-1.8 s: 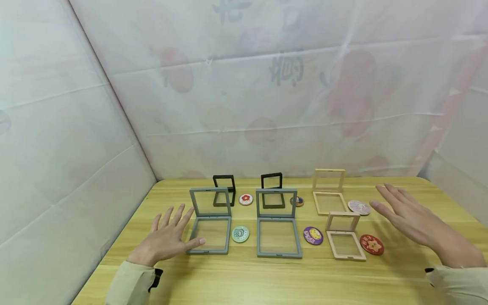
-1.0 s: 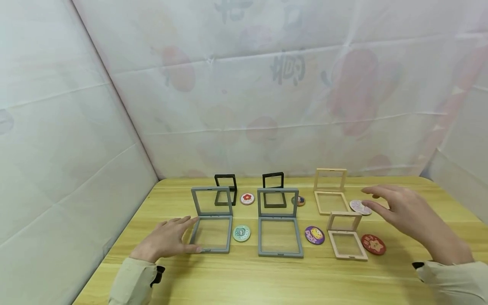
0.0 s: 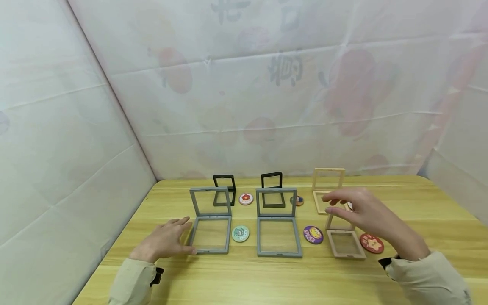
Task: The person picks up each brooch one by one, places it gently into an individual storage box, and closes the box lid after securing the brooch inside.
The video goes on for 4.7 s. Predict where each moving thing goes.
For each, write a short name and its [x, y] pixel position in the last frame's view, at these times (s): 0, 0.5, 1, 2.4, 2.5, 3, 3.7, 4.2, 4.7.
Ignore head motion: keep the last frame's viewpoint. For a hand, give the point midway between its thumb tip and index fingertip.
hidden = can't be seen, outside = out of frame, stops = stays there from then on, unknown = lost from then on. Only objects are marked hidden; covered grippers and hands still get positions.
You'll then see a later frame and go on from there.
right hand: [329, 207] [321, 209] [313, 215] [296, 220] [295, 220] [285, 218] [272, 222] [263, 225] [254, 229]

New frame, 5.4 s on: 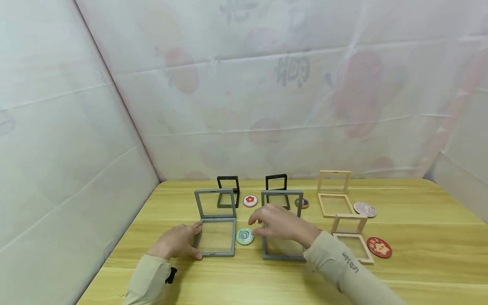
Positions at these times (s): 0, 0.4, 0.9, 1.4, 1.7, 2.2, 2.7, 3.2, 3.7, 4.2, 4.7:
mint green round brooch: [245, 236] [245, 236] [245, 236] [244, 237] [244, 236] [243, 237] [244, 235] [243, 228] [240, 225] [235, 228] [229, 233]
right hand: [254, 233] [250, 235] [247, 238] [247, 239] [246, 241] [246, 241] [247, 239] [247, 231] [243, 230] [237, 233] [230, 238]

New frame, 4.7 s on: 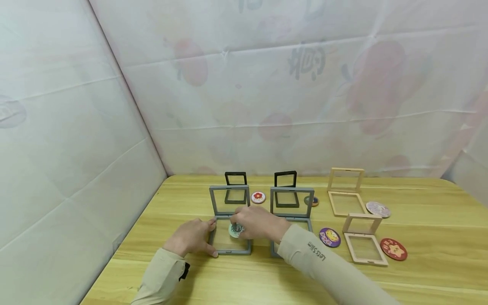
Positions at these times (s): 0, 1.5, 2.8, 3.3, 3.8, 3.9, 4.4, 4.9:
left hand: [219, 242] [219, 243] [210, 213] [207, 201] [208, 196] [208, 196] [213, 196] [213, 196]
right hand: [238, 236] [235, 239] [245, 216] [247, 207] [248, 195] [249, 193] stops

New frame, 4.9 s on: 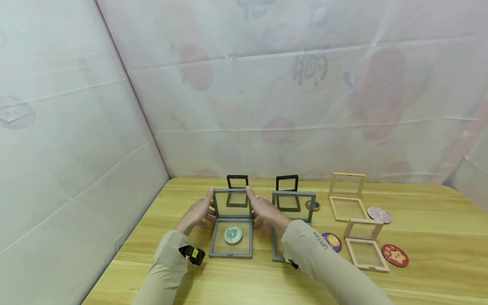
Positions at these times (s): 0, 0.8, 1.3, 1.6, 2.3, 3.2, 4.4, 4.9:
large grey hinged display box: [232, 227] [230, 229] [230, 230] [231, 232] [230, 235] stops
left hand: [215, 199] [215, 202] [216, 206] [216, 210] [217, 215] [217, 222] [216, 233] [217, 239]
right hand: [253, 195] [251, 197] [248, 202] [246, 207] [248, 213] [247, 225] [247, 238] [248, 240]

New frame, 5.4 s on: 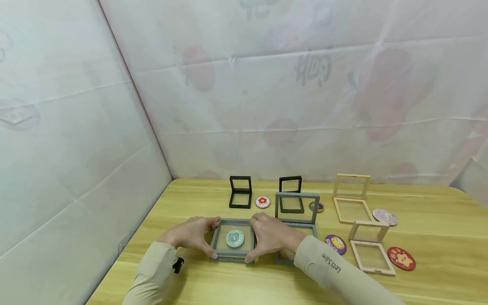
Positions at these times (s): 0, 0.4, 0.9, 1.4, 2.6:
left hand: [219, 240] [219, 242] [220, 243] [219, 240] [231, 231]

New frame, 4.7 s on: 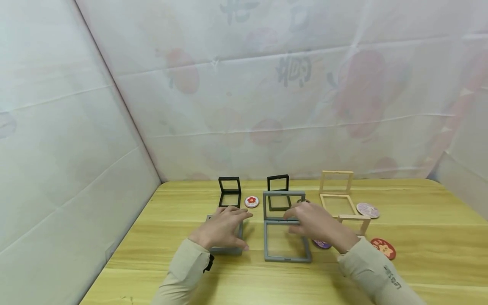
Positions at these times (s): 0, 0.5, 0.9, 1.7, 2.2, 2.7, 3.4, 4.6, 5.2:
purple and yellow round brooch: [322, 242] [322, 242] [322, 242] [320, 238] [319, 237] [318, 238] [315, 234] [299, 231] [294, 230]
left hand: [253, 234] [258, 237] [264, 241] [272, 246] stops
right hand: [289, 228] [298, 229] [309, 232] [315, 238] [317, 241] [319, 244] [316, 237] [299, 237] [293, 235]

